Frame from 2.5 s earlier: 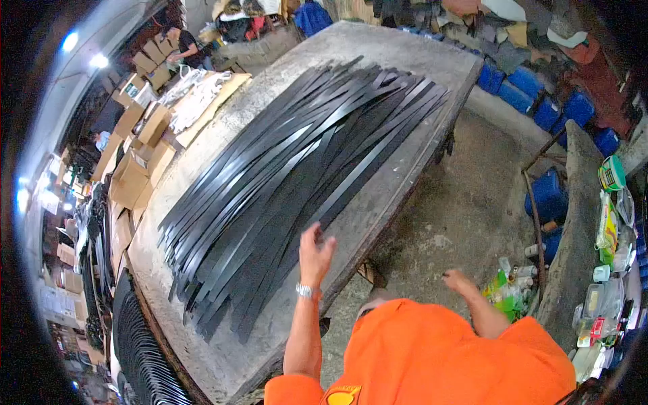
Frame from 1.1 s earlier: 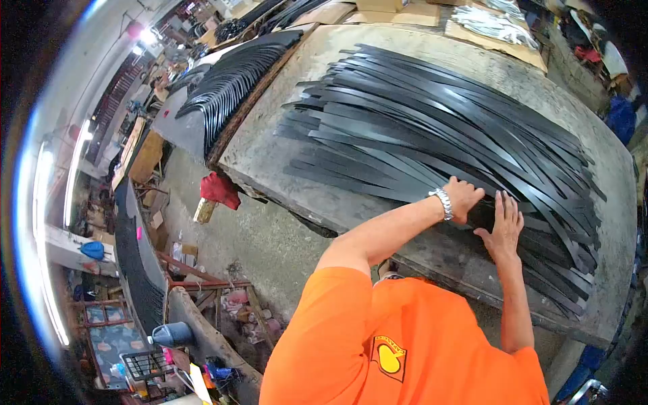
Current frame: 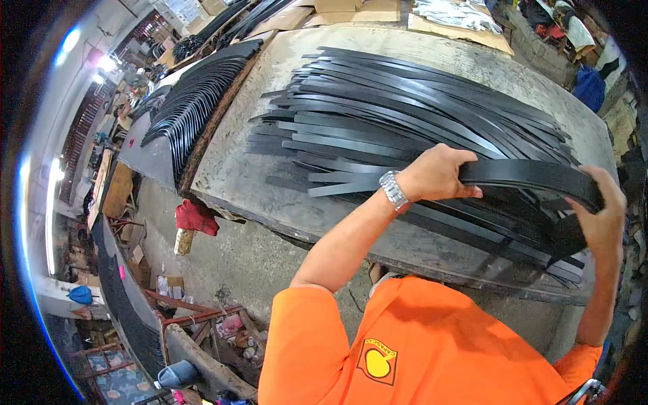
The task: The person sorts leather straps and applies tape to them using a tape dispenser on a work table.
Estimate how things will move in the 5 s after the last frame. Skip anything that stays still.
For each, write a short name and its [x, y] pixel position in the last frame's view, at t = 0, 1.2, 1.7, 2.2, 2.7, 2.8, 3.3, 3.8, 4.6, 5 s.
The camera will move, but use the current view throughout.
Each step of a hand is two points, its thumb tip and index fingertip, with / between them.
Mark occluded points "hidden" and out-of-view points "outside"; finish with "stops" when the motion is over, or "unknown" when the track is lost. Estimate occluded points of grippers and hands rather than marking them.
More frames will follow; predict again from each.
bundle of black leather straps: [486, 174] [407, 79] [544, 191] [444, 237] [403, 228] [408, 227] [405, 228] [441, 237] [473, 253] [473, 255]
left hand: [478, 197]/[473, 172] [152, 50]/[141, 26] [298, 122]/[303, 96] [347, 228]/[337, 209] [401, 241]/[388, 218] [390, 235]/[376, 214] [382, 226]/[375, 210] [456, 255]/[460, 229] [456, 259]/[462, 237] [466, 246]/[463, 226]
right hand: [574, 199]/[583, 167] [531, 233]/[543, 208] [623, 267]/[636, 245] [521, 268]/[524, 254] [518, 265]/[519, 250] [509, 264]/[513, 244] [494, 269]/[501, 253] [490, 269]/[501, 252] [490, 271]/[506, 247] [481, 271]/[495, 255]

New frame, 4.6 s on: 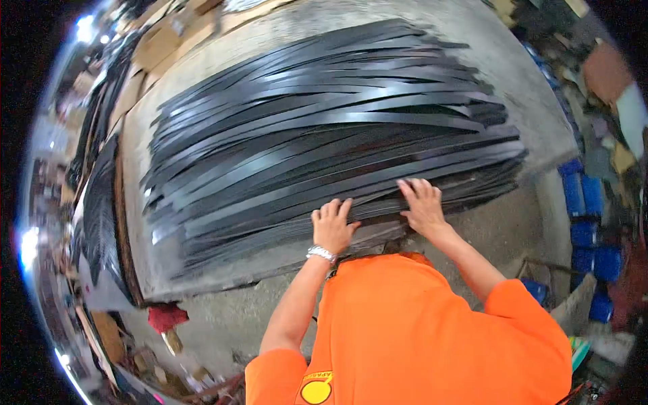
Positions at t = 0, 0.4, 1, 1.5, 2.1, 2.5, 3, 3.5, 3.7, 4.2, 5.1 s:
bundle of black leather straps: [370, 211] [374, 210] [374, 215] [375, 218] [376, 216] [375, 216] [366, 225] [353, 233] [359, 227] [375, 231] [381, 221]
left hand: [359, 225]/[350, 202] [359, 208]/[345, 190] [353, 203]/[348, 197] [356, 203]/[352, 198] [355, 219]/[355, 214] [358, 210]/[353, 195] [352, 185]/[346, 169] [368, 216]/[363, 217] [352, 195]/[344, 182] [353, 195]/[344, 180] [347, 187]/[340, 172]
right hand: [404, 213]/[401, 183] [395, 218]/[397, 195] [397, 221]/[399, 201] [399, 228]/[400, 204] [397, 223]/[398, 193] [397, 225]/[399, 192] [399, 225]/[403, 201] [398, 221]/[399, 189] [400, 224]/[397, 194] stops

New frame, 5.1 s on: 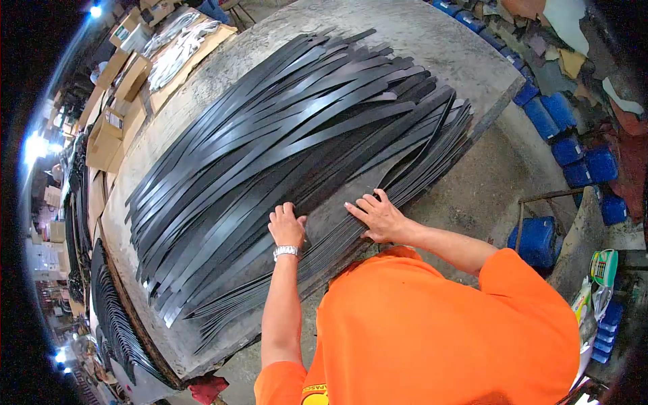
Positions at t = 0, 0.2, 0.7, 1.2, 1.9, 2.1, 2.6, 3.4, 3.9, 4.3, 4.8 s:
bundle of black leather straps: [344, 238] [340, 240] [342, 242] [345, 229] [365, 215] [367, 204] [366, 209] [380, 197] [379, 207] [388, 198] [404, 172]
left hand: [304, 218]/[292, 208] [323, 237]/[312, 234] [293, 211]/[279, 197] [322, 223]/[306, 209] [350, 250]/[319, 221] [328, 250]/[298, 222] [379, 229]/[350, 196] [373, 226]/[343, 195] [381, 235]/[350, 203] [377, 232]/[349, 203] [377, 227]/[346, 195]
right hand: [366, 235]/[348, 205] [363, 235]/[346, 202] [364, 236]/[347, 204] [365, 236]/[350, 204] [345, 227]/[352, 216] [403, 176]/[405, 166] [359, 196]/[357, 178] [409, 179]/[414, 172] [421, 195]/[412, 164] [402, 208]/[386, 174] [466, 124]/[468, 120]

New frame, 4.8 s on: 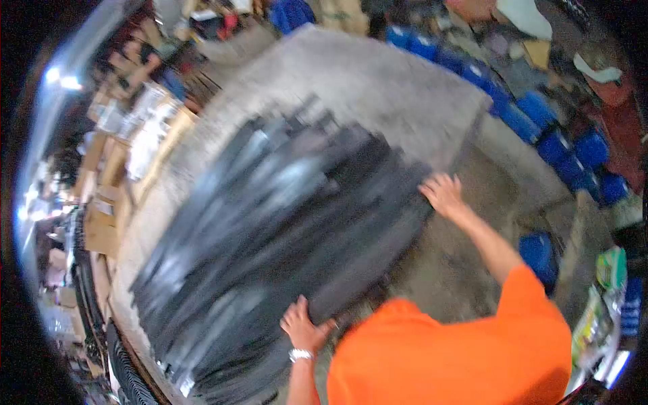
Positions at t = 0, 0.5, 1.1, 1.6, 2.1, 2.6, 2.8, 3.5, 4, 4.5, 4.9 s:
bundle of black leather straps: [354, 268] [350, 275] [303, 334] [279, 350] [268, 367] [261, 370] [250, 374] [249, 379] [269, 364] [285, 337] [317, 309]
left hand: [336, 324]/[301, 299] [338, 331]/[301, 304] [321, 339]/[288, 321] [281, 374]/[253, 359] [260, 395]/[236, 378] [249, 400]/[219, 382] outside/[212, 397] [209, 401]/outside [260, 393]/[234, 375] [254, 392]/[224, 376] [274, 374]/[240, 355]
right hand: [421, 192]/[425, 184] [399, 219]/[409, 208] [337, 329]/[309, 303] [330, 325]/[300, 301] [363, 290]/[334, 266] [363, 290]/[332, 266] [360, 294]/[329, 268] [328, 324]/[295, 298] [328, 323]/[298, 298] [319, 336]/[297, 308] [368, 296]/[348, 262]

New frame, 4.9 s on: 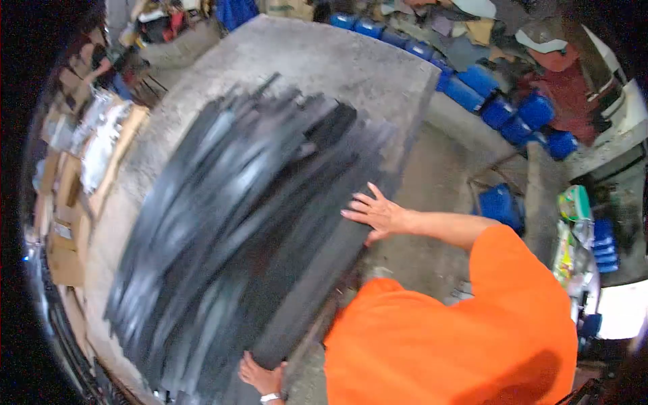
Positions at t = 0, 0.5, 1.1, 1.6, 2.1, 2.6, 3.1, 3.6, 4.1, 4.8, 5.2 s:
bundle of black leather straps: [319, 273] [308, 287] [284, 326] [269, 342] [308, 362] outside hidden hidden hidden hidden hidden
left hand: [287, 365]/[244, 354] [289, 359]/[250, 351] [279, 395]/[237, 389] [273, 400]/[243, 398] outside outside unknown
right hand: [369, 245]/[344, 213] [366, 251]/[338, 224] [358, 250]/[326, 217] [361, 243]/[329, 214] [364, 259]/[329, 238] [367, 325]/[328, 317] outside unknown

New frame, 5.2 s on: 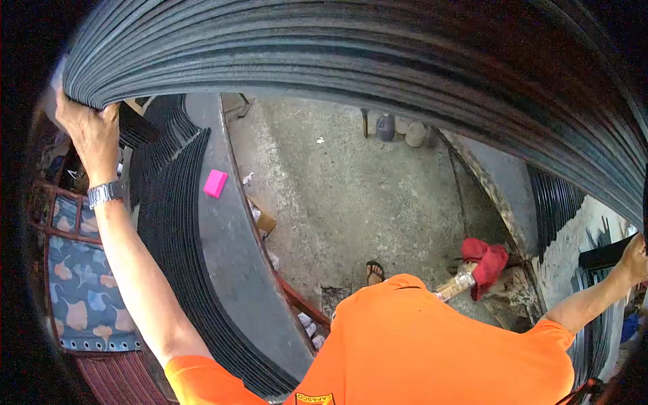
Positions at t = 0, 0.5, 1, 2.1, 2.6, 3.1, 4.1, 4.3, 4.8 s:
bundle of black leather straps: [370, 53] outside outside [308, 10] [330, 14] [328, 17] [344, 25] stops

